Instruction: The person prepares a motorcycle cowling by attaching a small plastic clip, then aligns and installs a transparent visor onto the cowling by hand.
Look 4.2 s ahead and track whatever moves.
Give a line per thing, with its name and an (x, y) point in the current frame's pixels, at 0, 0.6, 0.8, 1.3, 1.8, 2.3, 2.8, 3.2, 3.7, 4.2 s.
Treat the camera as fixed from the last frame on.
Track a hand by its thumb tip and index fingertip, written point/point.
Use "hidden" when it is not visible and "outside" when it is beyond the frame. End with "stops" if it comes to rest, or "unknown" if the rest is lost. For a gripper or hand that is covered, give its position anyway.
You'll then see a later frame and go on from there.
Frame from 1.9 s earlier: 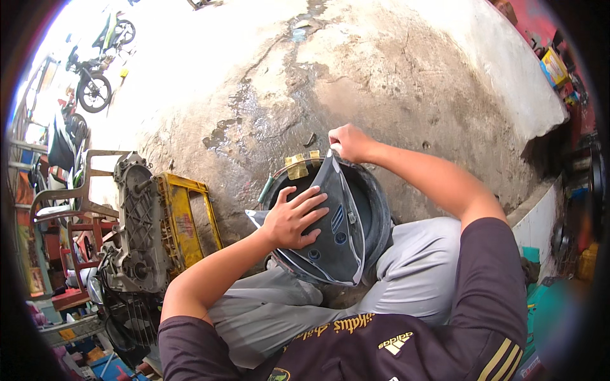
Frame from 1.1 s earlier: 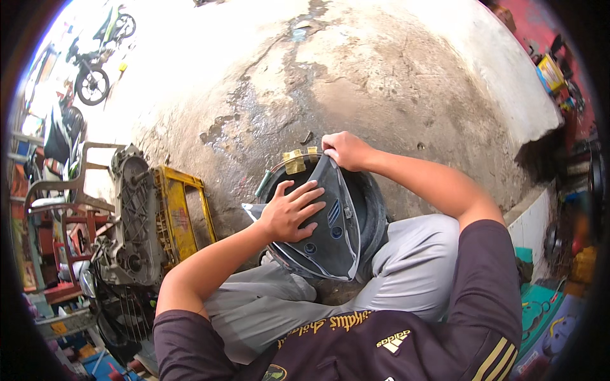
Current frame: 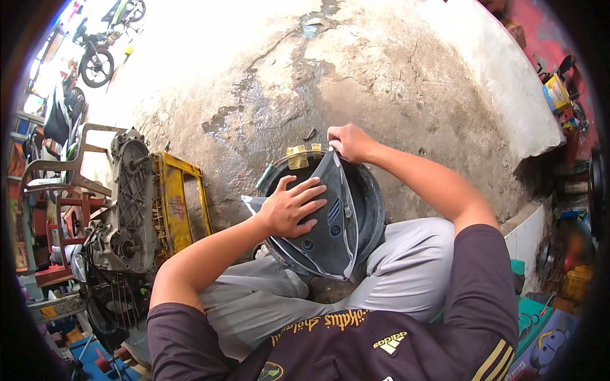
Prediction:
small white sanding pad: (335, 145) (329, 155) (336, 144) (337, 142) (354, 140) (344, 138) (334, 148) (331, 152) (333, 144) (334, 145)
right hand: (332, 142)/(333, 140) (327, 156)/(327, 153) (333, 143)/(333, 141) (333, 140)/(334, 139) (352, 138)/(355, 138) (340, 137)/(343, 135) (336, 142)/(337, 141) (329, 150)/(330, 148) (330, 146)/(332, 145) (332, 144)/(333, 142)

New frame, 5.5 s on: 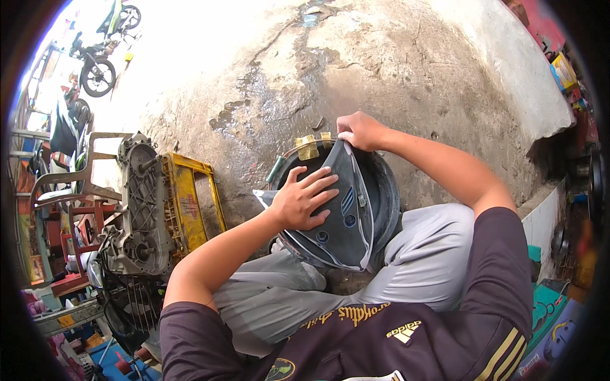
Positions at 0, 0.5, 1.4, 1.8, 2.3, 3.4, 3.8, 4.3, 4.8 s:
small white sanding pad: (344, 136) (346, 137) (340, 143) (339, 144) (346, 139) (348, 139) (344, 137) (341, 144) (333, 151)
right hand: (341, 138)/(343, 135) (344, 139)/(345, 137) (337, 146)/(340, 143) (336, 148)/(339, 146) (341, 141)/(345, 139) (342, 140)/(346, 137) (341, 140)/(345, 136) (338, 145)/(340, 141) (330, 153)/(334, 147)

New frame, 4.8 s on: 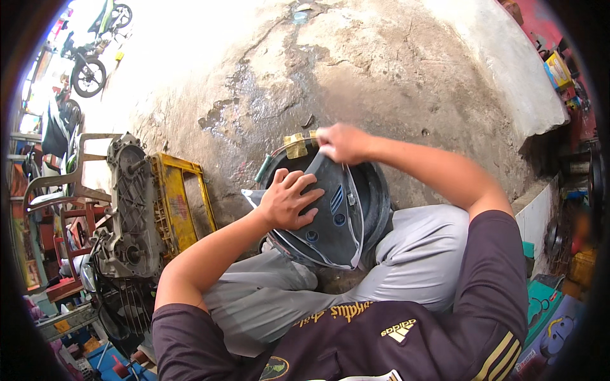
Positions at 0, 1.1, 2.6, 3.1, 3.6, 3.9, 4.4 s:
small white sanding pad: (325, 150) (328, 144) (341, 120) (334, 137) (338, 127) (334, 138) (345, 121)
right hand: (322, 151)/(326, 146) (327, 142)/(329, 137) (340, 124)/(341, 122) (333, 137)/(334, 135) (335, 131)/(338, 127) (333, 141)/(336, 137) (341, 122)/(342, 120)

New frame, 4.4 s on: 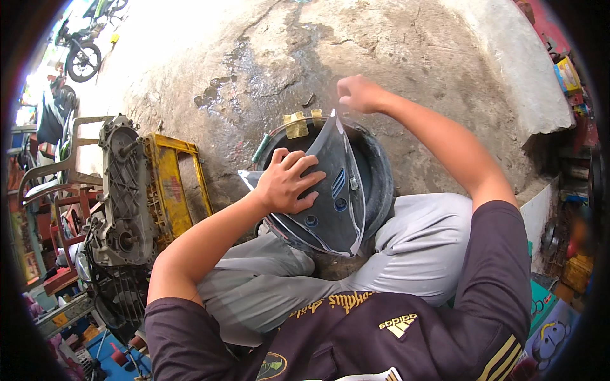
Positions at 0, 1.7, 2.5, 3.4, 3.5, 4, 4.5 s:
small white sanding pad: (344, 100) (342, 101) (335, 110) stops
right hand: (340, 101)/(341, 99) (339, 101)/(340, 99) (333, 111)/(334, 108) (335, 108)/(338, 106) (333, 114)/(338, 112) (332, 107)/(335, 105) (333, 110)/(334, 107)

